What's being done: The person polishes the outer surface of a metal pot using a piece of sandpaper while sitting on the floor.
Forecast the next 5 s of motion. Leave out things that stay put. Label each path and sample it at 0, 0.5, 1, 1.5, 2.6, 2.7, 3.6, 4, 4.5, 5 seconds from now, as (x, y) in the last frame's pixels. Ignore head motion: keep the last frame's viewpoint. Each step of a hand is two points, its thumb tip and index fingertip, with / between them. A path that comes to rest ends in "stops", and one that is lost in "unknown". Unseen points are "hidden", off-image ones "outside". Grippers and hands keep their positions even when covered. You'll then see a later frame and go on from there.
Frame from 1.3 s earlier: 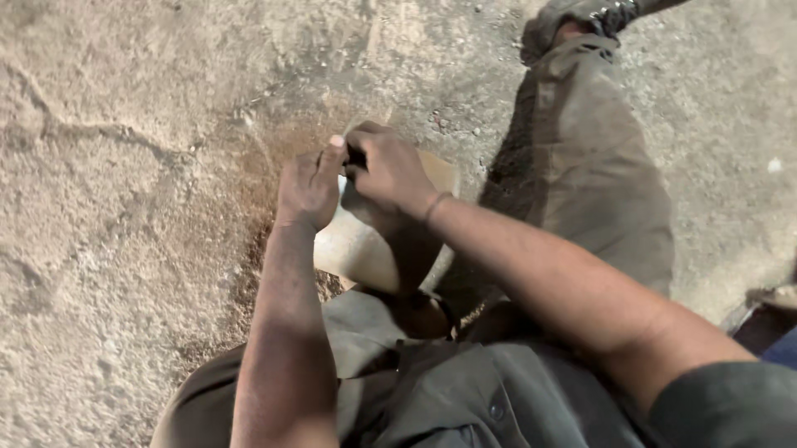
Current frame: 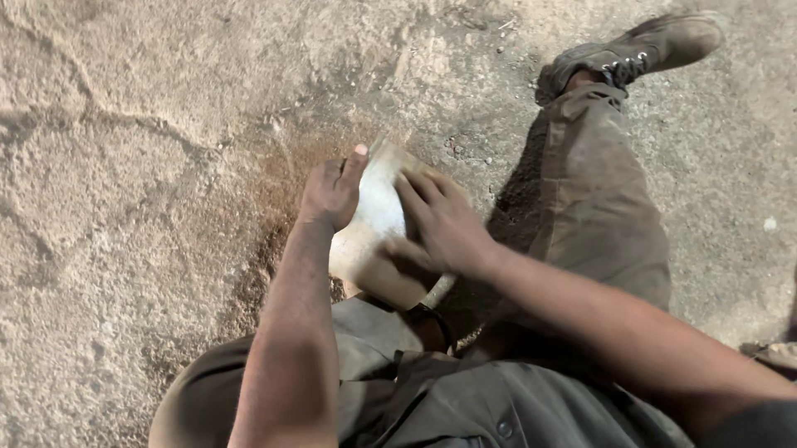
small piece of sandpaper: (415, 205) (422, 222) (431, 219) (433, 235) (424, 208) (444, 224) (430, 220) (422, 207) (434, 217) (449, 222)
left hand: (364, 145)/(355, 183) (363, 146)/(350, 185) (362, 146)/(343, 188) (362, 147)/(346, 188) (363, 146)/(346, 179) (361, 145)/(343, 181) (362, 146)/(341, 181) (367, 153)/(345, 173) (365, 147)/(347, 175) (362, 165)/(350, 163)
right hand: (384, 243)/(401, 171) (393, 268)/(404, 186) (403, 273)/(413, 186) (412, 292)/(424, 207) (406, 263)/(421, 181) (421, 281)/(430, 196) (408, 280)/(419, 194) (401, 261)/(418, 176) (413, 271)/(419, 187) (426, 275)/(431, 192)

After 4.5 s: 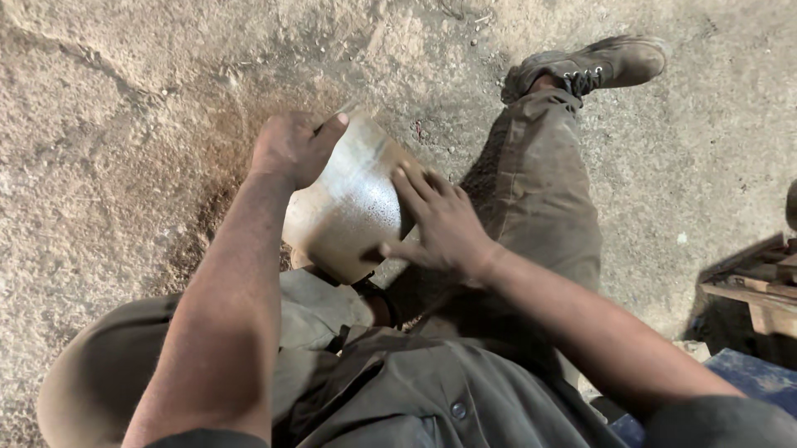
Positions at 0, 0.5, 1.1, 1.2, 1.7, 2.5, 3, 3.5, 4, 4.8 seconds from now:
small piece of sandpaper: (408, 199) (423, 206) (424, 210) (409, 186) (397, 181) (407, 224) (398, 215) (388, 207) (378, 196) (395, 238)
left hand: (347, 117)/(322, 145) (339, 138)/(326, 135) (336, 143)/(334, 132) (347, 138)/(329, 134) (350, 134)/(332, 114) (344, 117)/(310, 156) (346, 119)/(308, 156) (346, 117)/(305, 153) (349, 116)/(305, 149) (341, 121)/(308, 158)
right hand: (380, 252)/(398, 168) (393, 257)/(409, 175) (399, 263)/(414, 180) (381, 234)/(403, 156) (366, 229)/(391, 147) (379, 283)/(397, 197) (368, 268)/(388, 182) (358, 262)/(382, 173) (345, 250)/(372, 165) (380, 309)/(390, 221)

